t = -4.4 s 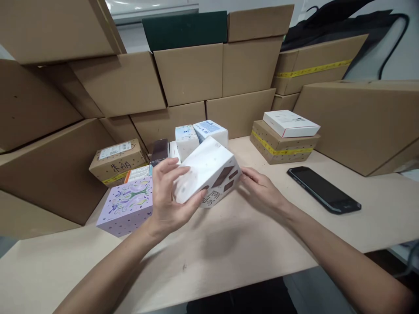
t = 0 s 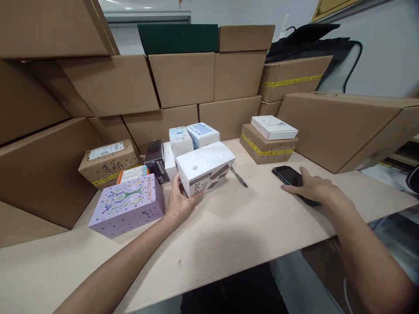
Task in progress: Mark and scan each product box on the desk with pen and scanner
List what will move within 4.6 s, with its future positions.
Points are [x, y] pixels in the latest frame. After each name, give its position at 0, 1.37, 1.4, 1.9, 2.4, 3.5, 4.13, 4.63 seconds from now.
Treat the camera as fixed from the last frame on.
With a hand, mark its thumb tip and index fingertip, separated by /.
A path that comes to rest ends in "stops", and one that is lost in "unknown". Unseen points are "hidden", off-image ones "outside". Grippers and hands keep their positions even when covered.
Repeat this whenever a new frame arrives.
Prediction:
white Super Meal chocolate box: [205, 168] [213, 175] [214, 175] [216, 182] [214, 180] [217, 175] [247, 137] [228, 136]
black handheld scanner: hidden [261, 194] [259, 195] [253, 191] [250, 189] [296, 186] stops
left hand: [203, 193]/[186, 173] [204, 197]/[187, 173] [204, 197]/[187, 174] [201, 199]/[190, 177] [201, 199]/[189, 176] [206, 200]/[191, 176] [213, 208]/[212, 190] [213, 206]/[217, 200]

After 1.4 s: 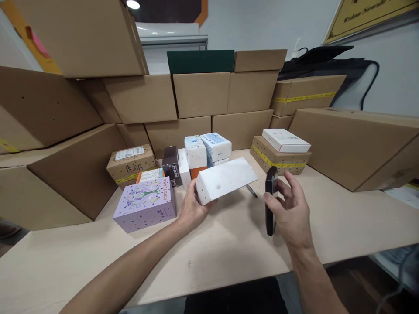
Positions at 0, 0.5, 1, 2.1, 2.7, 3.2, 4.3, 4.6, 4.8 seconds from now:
white Super Meal chocolate box: [226, 181] [227, 188] [225, 185] [229, 181] [259, 147] [239, 146] [238, 153] stops
black handheld scanner: [270, 201] [266, 196] [263, 194] [307, 194] stops
flat white power bank box: [286, 140] [286, 140] [286, 140] [286, 140] [286, 140] [286, 140] [278, 139] [275, 132] [233, 150]
left hand: [215, 202]/[200, 178] [212, 203]/[203, 181] [212, 203]/[202, 180] [217, 204]/[204, 181] [224, 212]/[223, 195] [224, 210]/[227, 206] [223, 209]/[227, 207] [221, 206]/[224, 201] [205, 196]/[200, 185]
right hand: [264, 191]/[283, 171] [253, 195]/[287, 169] [251, 192]/[285, 168] [270, 194]/[273, 175] [275, 168]/[279, 152] [243, 151]/[254, 143] [275, 147]/[291, 141] [292, 133]/[298, 130] [269, 145]/[257, 144]

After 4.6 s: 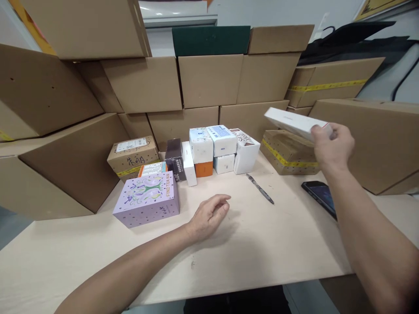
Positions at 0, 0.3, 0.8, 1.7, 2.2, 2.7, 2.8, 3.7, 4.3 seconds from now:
black and clear pen: [260, 188] [260, 188] [260, 188] [260, 188] [260, 188] [264, 177] [265, 176] [270, 163] [279, 163]
flat white power bank box: [298, 124] [251, 145] [230, 182] [231, 183] [232, 180] [230, 181] [230, 181] [242, 196] [244, 195]
left hand: [227, 206]/[230, 199] [210, 194]/[205, 181] [208, 194]/[203, 181] unknown
right hand: [314, 127]/[320, 124] [288, 140]/[271, 139] [257, 166]/[248, 174] [250, 181]/[245, 172] [254, 180]/[254, 159] [259, 186]/[260, 183] [261, 188]/[263, 189] [268, 172]/[268, 171] [258, 167]/[257, 168]

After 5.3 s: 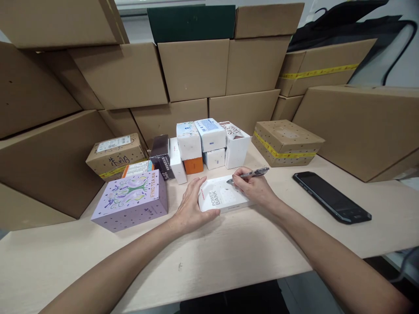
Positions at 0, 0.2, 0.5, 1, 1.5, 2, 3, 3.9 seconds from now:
black and clear pen: [248, 175] [249, 175] [248, 175] [260, 172] [254, 181] stops
black handheld scanner: [331, 196] [331, 196] [331, 196] [331, 196] [331, 196] [318, 189] [283, 196] [246, 197]
right hand: [232, 176]/[235, 181] [233, 177]/[236, 182] [232, 176]/[235, 182] [258, 172]/[251, 163] [258, 176]/[248, 174] [290, 186]/[310, 177] [263, 189]/[274, 168] [239, 194]/[252, 169]

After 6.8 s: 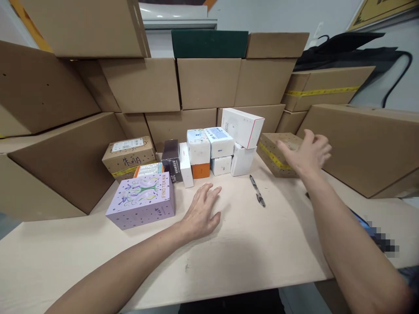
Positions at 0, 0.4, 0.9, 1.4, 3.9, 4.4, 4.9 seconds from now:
black and clear pen: [257, 190] [257, 190] [257, 190] hidden [264, 163] [266, 164] hidden
dotted brown box with yellow tape: [283, 154] [287, 154] [354, 172] [235, 181] [243, 188] stops
right hand: [279, 140]/[302, 134] [282, 158]/[300, 150] [418, 168]/[383, 160] [271, 160]/[248, 171] [262, 175]/[262, 169] [265, 174]/[262, 174] [272, 188]/[259, 180]

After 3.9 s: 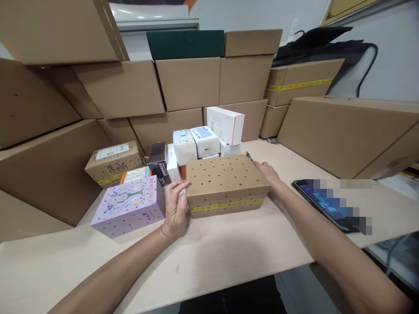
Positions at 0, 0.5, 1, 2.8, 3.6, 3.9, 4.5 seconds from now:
black and clear pen: [251, 159] [252, 159] hidden [258, 153] [264, 147] [258, 142] [251, 145]
dotted brown box with yellow tape: [227, 185] [226, 185] [224, 185] [219, 178] stops
left hand: [183, 197]/[187, 184] [181, 188]/[183, 176] unknown
right hand: [250, 170]/[250, 165] [252, 169]/[250, 169] [256, 182]/[245, 176] [254, 163]/[253, 158] [233, 143]/[235, 152] [235, 145]/[241, 159] [232, 148]/[236, 161]

